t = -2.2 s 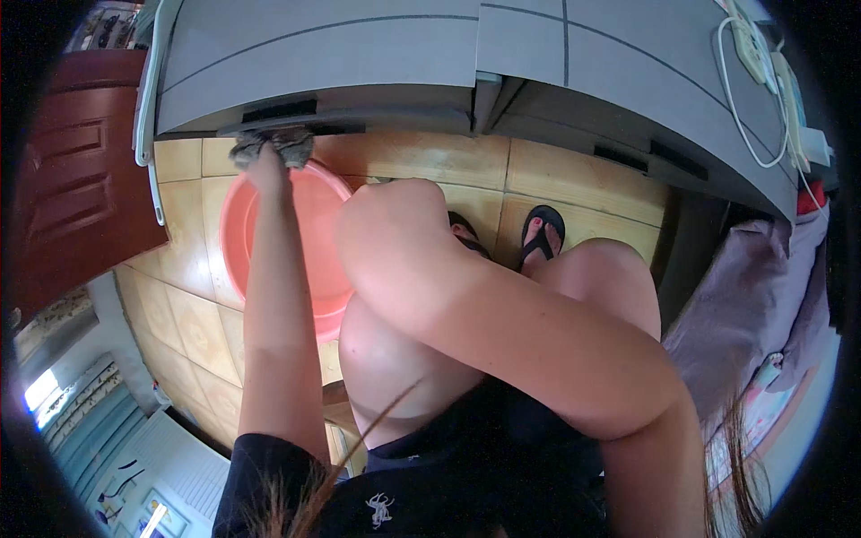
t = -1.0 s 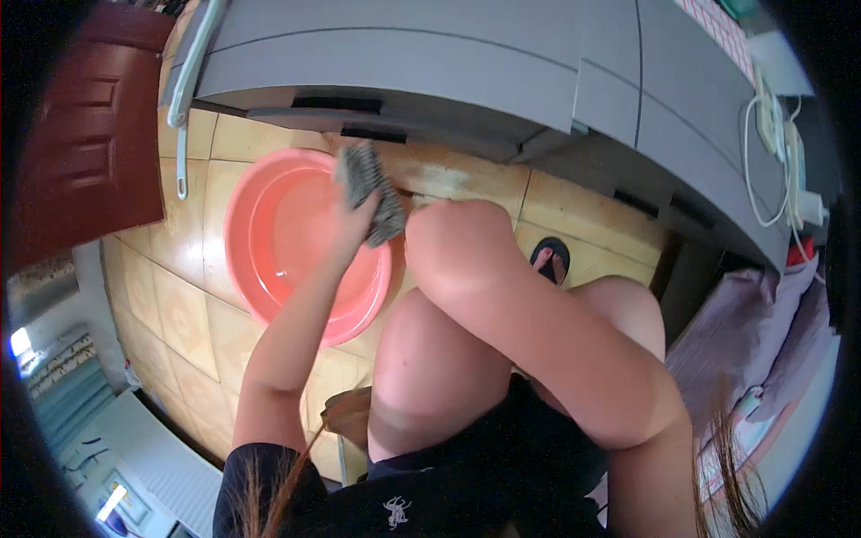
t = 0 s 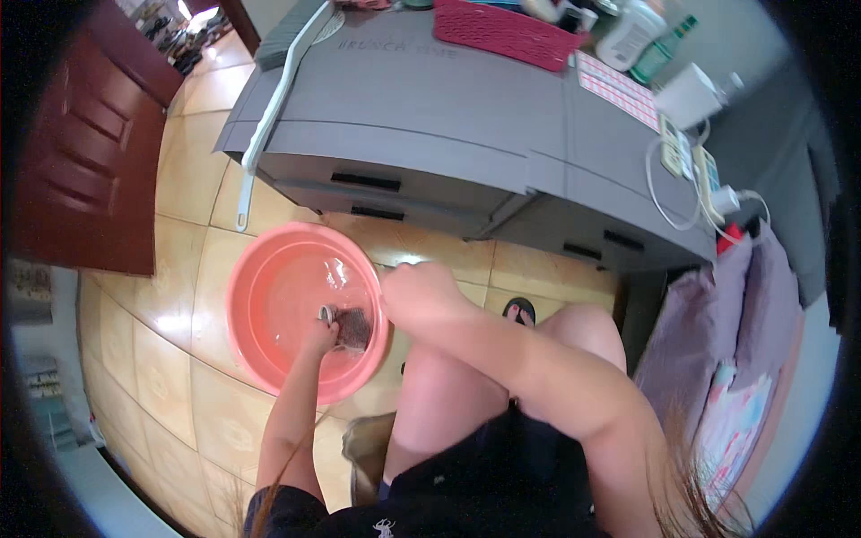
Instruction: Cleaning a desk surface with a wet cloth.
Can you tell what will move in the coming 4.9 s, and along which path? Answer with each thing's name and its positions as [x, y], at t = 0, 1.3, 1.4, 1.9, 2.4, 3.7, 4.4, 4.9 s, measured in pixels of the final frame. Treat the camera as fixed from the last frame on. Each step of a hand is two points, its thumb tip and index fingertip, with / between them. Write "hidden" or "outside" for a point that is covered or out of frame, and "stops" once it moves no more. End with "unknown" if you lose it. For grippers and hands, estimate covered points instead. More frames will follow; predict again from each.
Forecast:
gray striped cleaning cloth: [346, 327] [315, 301] [238, 347] [280, 341] [275, 351] [278, 346] [271, 343] [285, 359]
left hand: [333, 328]/[328, 328] [240, 332]/[258, 341] [193, 357]/[208, 355] [239, 350]/[257, 338] [256, 350]/[273, 330] [253, 336]/[273, 320] [264, 323]/[282, 309] [251, 345]/[283, 330]
right hand: [398, 301]/[397, 303] [315, 301]/[297, 308] [263, 346]/[257, 350] [283, 371]/[282, 360] [282, 390]/[281, 367] [261, 363]/[271, 325] [267, 351]/[273, 339] [263, 342]/[269, 324]

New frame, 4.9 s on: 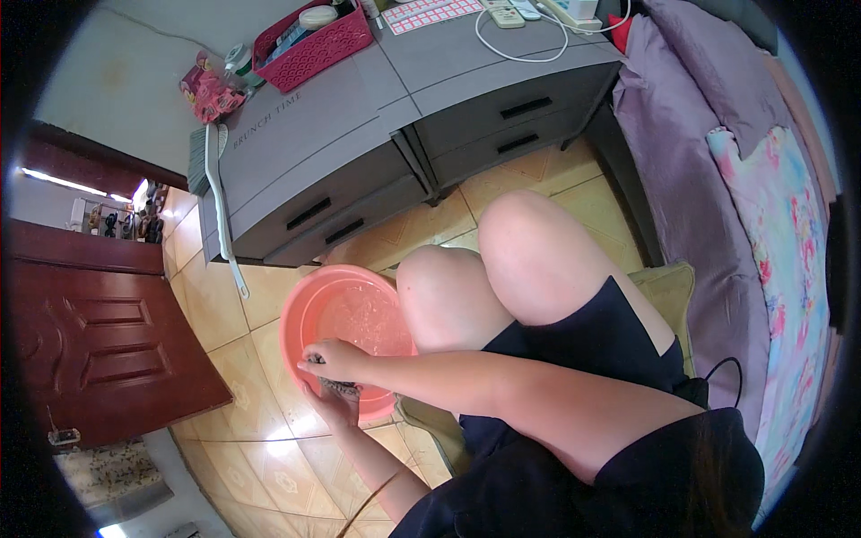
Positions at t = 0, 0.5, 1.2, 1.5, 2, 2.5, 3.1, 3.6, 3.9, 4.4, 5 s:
gray striped cleaning cloth: [331, 378] [327, 377] [328, 365] [329, 366] [330, 362] [342, 354] [345, 348] [326, 356] [333, 356] [344, 351] [344, 353]
left hand: [299, 381]/[320, 358] [349, 373]/[337, 359] [349, 352]/[340, 356] [348, 350]/[337, 350] [352, 355]/[337, 348] [355, 347]/[353, 350] [357, 344]/[357, 351] [354, 356]/[347, 352] [353, 351]/[351, 349] [360, 351]/[358, 353] [363, 351]/[359, 353]
right hand: [303, 372]/[305, 359] [305, 383]/[302, 363] [297, 360]/[314, 367] [302, 363]/[314, 363] [306, 371]/[316, 369] [304, 343]/[324, 353] [308, 329]/[328, 343] [310, 369]/[308, 352] [308, 360]/[319, 360] [310, 327]/[327, 343] [310, 327]/[329, 343]

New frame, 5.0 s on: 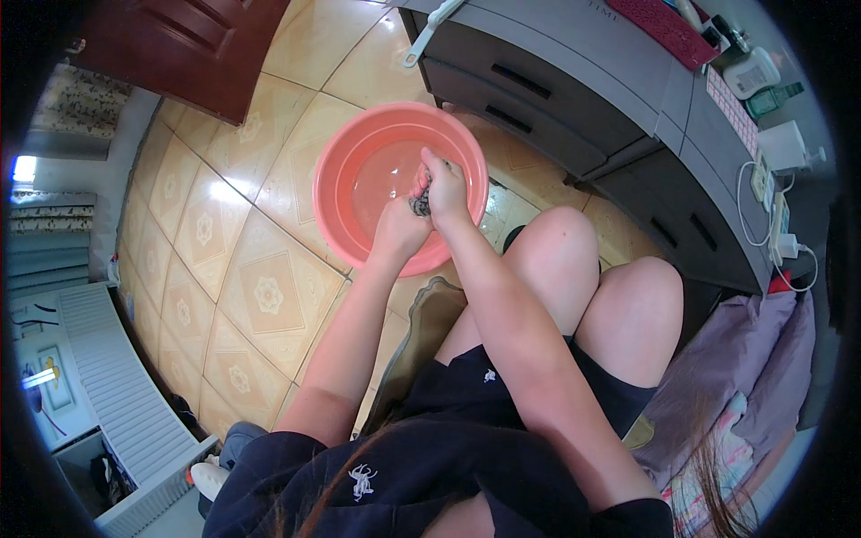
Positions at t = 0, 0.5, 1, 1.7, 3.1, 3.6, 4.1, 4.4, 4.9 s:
gray striped cleaning cloth: [422, 199] [410, 200] [385, 215] [389, 202] [738, 234] [752, 112] [702, 171] [690, 146] [688, 142]
left hand: [437, 215]/[426, 211] [430, 214]/[422, 203] [361, 218]/[366, 206] [331, 184]/[350, 171] [661, 128]/[678, 123] [676, 80]/[683, 71] [644, 136]/[638, 127] [643, 89]/[624, 61] [636, 114]/[618, 106]
right hand: [425, 148]/[425, 179] [405, 157]/[401, 183] [391, 171]/[385, 175] [417, 181]/[421, 152] [808, 251]/[796, 229] [804, 208]/[796, 194] [753, 212]/[741, 207] [737, 189]/[742, 190] [724, 195]/[721, 201]

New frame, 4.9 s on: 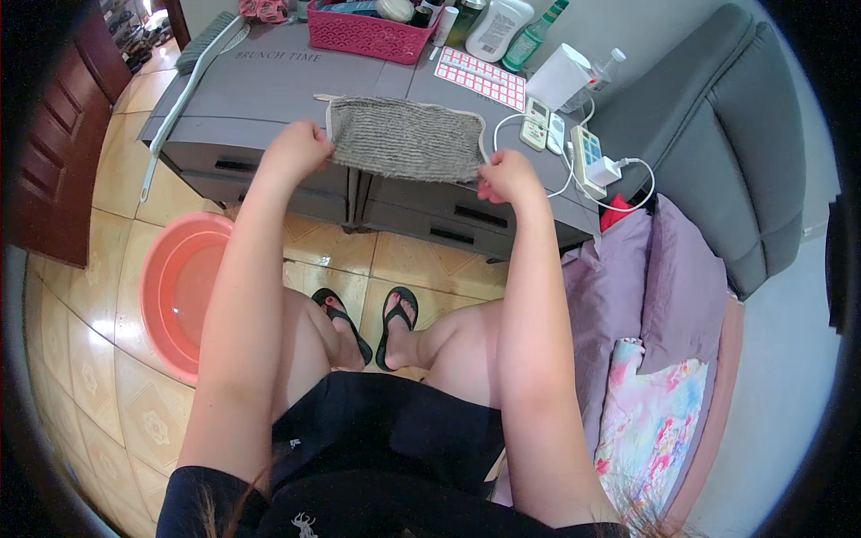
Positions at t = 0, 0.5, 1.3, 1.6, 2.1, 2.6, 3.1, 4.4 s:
gray striped cleaning cloth: [405, 140] [412, 133] [409, 145] [410, 146] [424, 168] [423, 174] [419, 175] [409, 134]
left hand: [334, 145]/[318, 147] [293, 66]/[283, 71] [302, 99]/[303, 82] [276, 78]/[283, 77] [409, 117]/[407, 122] [387, 109]/[411, 115] [392, 137]/[388, 128] [345, 134]/[341, 112]
right hand: [479, 167]/[482, 175] [551, 118]/[544, 104] [513, 148]/[516, 135] [558, 137]/[543, 128] [452, 130]/[454, 130] [444, 144]/[448, 127] [474, 142]/[461, 131] [388, 137]/[425, 109]

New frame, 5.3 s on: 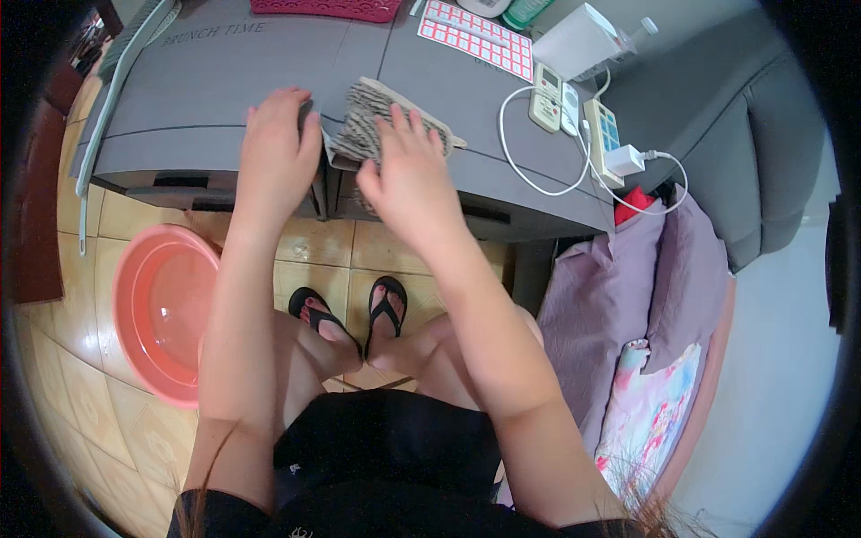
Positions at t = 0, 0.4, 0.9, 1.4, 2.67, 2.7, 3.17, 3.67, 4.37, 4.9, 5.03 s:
gray striped cleaning cloth: [386, 134] [490, 157] [514, 178] [481, 170] [527, 179] [523, 180] [465, 193] [473, 194] [485, 200] [478, 194] [483, 167]
left hand: [314, 117]/[306, 93] [370, 158]/[375, 120] [378, 160]/[379, 121] [403, 185]/[410, 116] [427, 180]/[408, 162] [426, 179]/[406, 160] [427, 182]/[410, 164] [431, 185]/[412, 167] stops
right hand: [370, 164]/[387, 120] [478, 173]/[488, 144] [513, 185]/[515, 157] [485, 178]/[484, 171] [522, 162]/[549, 149] [519, 164]/[544, 152] [468, 187]/[479, 176] [487, 183]/[489, 174] [496, 181]/[503, 172] [488, 179]/[497, 172] [490, 161]/[499, 155]

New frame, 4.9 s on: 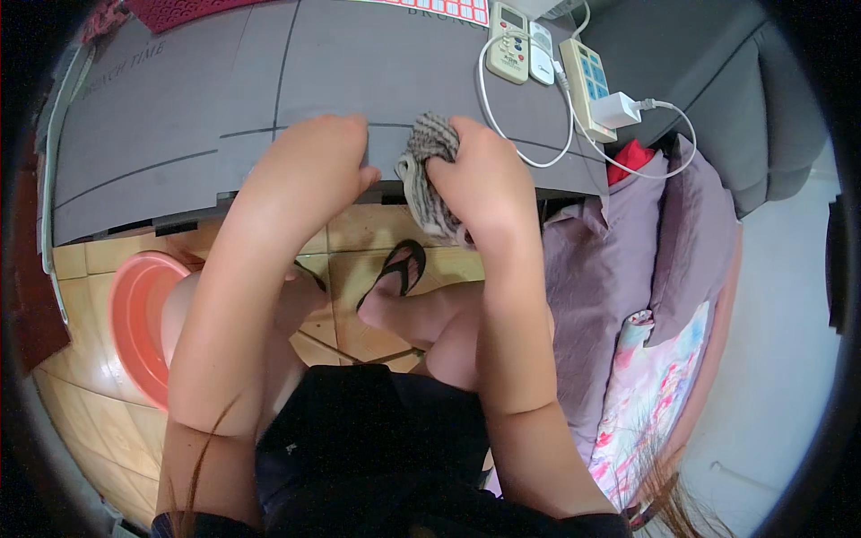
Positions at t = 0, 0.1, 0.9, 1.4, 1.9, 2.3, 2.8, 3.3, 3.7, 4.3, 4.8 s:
gray striped cleaning cloth: [432, 175] [434, 140] [493, 148] [470, 154] [469, 161] [470, 166] [466, 166] [441, 157] [392, 168] [432, 160] [415, 153]
left hand: [368, 172]/[346, 157] [374, 171]/[351, 156] [372, 172]/[347, 156] [354, 182]/[346, 157] [350, 178]/[348, 153] stops
right hand: [441, 156]/[453, 144] [441, 132]/[454, 122] [490, 128]/[504, 119] [474, 139]/[484, 126] [470, 149]/[476, 136] [462, 153]/[464, 129] [455, 150]/[461, 130] [449, 145]/[465, 133] [414, 160]/[424, 142] [444, 145]/[457, 132] [429, 139]/[440, 122]

